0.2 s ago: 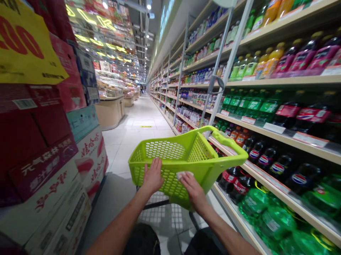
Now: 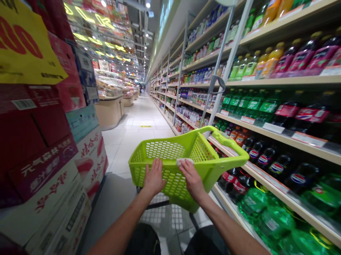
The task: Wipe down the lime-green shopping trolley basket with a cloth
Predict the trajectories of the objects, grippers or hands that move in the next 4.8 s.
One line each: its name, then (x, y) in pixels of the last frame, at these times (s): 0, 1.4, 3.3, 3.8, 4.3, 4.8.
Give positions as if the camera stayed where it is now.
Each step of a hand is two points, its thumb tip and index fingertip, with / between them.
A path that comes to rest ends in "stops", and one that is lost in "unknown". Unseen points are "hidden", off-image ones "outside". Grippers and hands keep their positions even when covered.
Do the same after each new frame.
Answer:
small white cloth: (184, 163) (152, 185) (176, 175) (189, 184) (181, 182) (192, 169)
left hand: (164, 179)/(161, 161) (133, 187)/(141, 167) unknown
right hand: (187, 178)/(179, 171) (150, 190)/(145, 187) (178, 188)/(172, 182) (196, 194)/(186, 193) (183, 186)/(176, 184) (194, 181)/(187, 175)

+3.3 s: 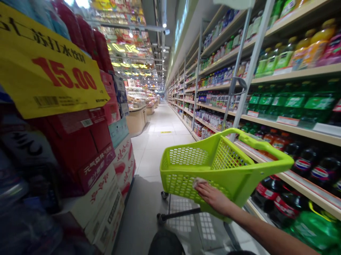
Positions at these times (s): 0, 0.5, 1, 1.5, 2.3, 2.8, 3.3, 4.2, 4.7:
small white cloth: (199, 183) (213, 194) (205, 190) (216, 178) (195, 193) (175, 203) (175, 198) (169, 193) (172, 179)
right hand: (202, 196)/(195, 190) (223, 207)/(211, 203) (207, 196)/(199, 192) (220, 191)/(211, 184) (194, 198)/(192, 185) unknown

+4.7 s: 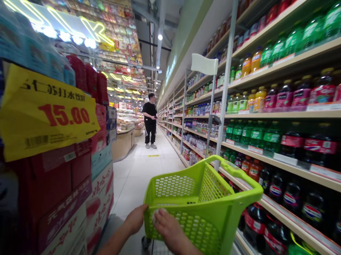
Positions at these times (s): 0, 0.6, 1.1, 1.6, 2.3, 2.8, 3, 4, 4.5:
small white cloth: (157, 217) (175, 215) (187, 229) (200, 221) (217, 227) (230, 223) (245, 194) (221, 191) (211, 192)
left hand: (143, 213)/(152, 207) (154, 217)/(162, 202) (170, 224)/(179, 206) (181, 224)/(188, 206) (198, 225)/(202, 208) (205, 227)/(209, 207) (207, 222)/(210, 202) (190, 222)/(193, 200) (187, 224)/(189, 201)
right hand: (155, 227)/(154, 222) (179, 230)/(172, 226) (189, 235)/(182, 230) (206, 234)/(196, 226) (228, 234)/(215, 224) (243, 242)/(228, 226) (259, 210)/(248, 191) (232, 201)/(222, 194) (217, 201)/(209, 196)

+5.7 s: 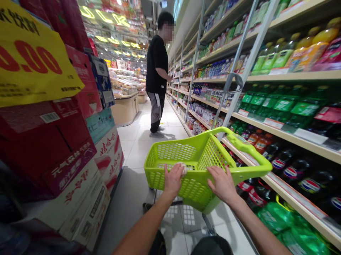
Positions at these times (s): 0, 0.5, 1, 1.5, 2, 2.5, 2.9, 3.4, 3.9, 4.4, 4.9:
small white cloth: (182, 169) (159, 168) (161, 170) (161, 170) (168, 169) (156, 168) (155, 166) (169, 165) (179, 165) (176, 165) (184, 166)
left hand: (180, 174)/(185, 168) (155, 174)/(160, 168) (156, 173)/(163, 168) (159, 176)/(161, 166) (161, 176)/(169, 166) (151, 170)/(155, 164) (155, 173)/(157, 163) (168, 171)/(172, 165) (175, 172)/(181, 166) (175, 172)/(179, 167) (178, 175)/(185, 167)
right hand: (211, 178)/(207, 168) (211, 178)/(208, 171) (210, 179)/(207, 171) (211, 178)/(207, 171) (208, 178)/(204, 170) (208, 178)/(205, 170) (208, 178)/(205, 170) (218, 173)/(216, 169) (217, 174)/(214, 169) stops

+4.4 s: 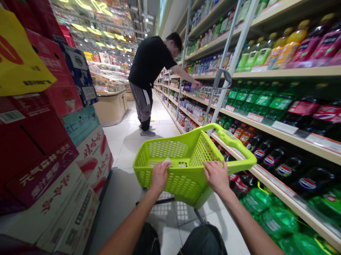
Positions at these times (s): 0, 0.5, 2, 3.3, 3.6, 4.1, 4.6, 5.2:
small white cloth: (167, 162) (175, 163) (174, 163) (169, 164) (149, 163) (144, 164) (141, 164) (170, 164)
left hand: (165, 169)/(170, 164) (169, 172)/(176, 163) (168, 173)/(175, 165) (165, 172)/(170, 164) (149, 171)/(153, 162) (144, 172)/(148, 164) (140, 171)/(144, 163) (166, 173)/(172, 165)
right hand: (206, 167)/(203, 163) (205, 167)/(201, 162) (207, 170)/(203, 162) (187, 175)/(186, 164) stops

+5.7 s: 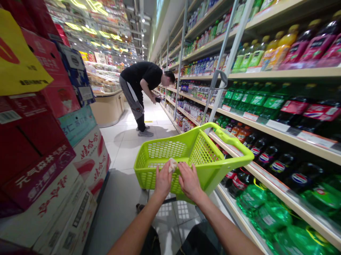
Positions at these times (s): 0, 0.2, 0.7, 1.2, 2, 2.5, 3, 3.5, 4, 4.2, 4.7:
small white cloth: (173, 165) (172, 169) (166, 164) (179, 164) (217, 155) (239, 153) (244, 152) (236, 162) (206, 181) (209, 165) (190, 167)
left hand: (168, 172)/(170, 161) (170, 179)/(171, 164) (156, 174)/(163, 163) (160, 175)/(166, 166) (161, 176)/(165, 165) (161, 177)/(166, 165) (162, 177)/(166, 165) (163, 178)/(167, 165) (162, 179)/(167, 165) stops
right hand: (181, 175)/(177, 164) (174, 178)/(173, 167) (166, 169)/(162, 161) (181, 170)/(176, 162) (223, 163)/(215, 154) (240, 162)/(234, 151) (244, 164)/(240, 151) (237, 177)/(230, 164) (217, 187)/(206, 176) (214, 181)/(208, 169) (197, 179)/(189, 169)

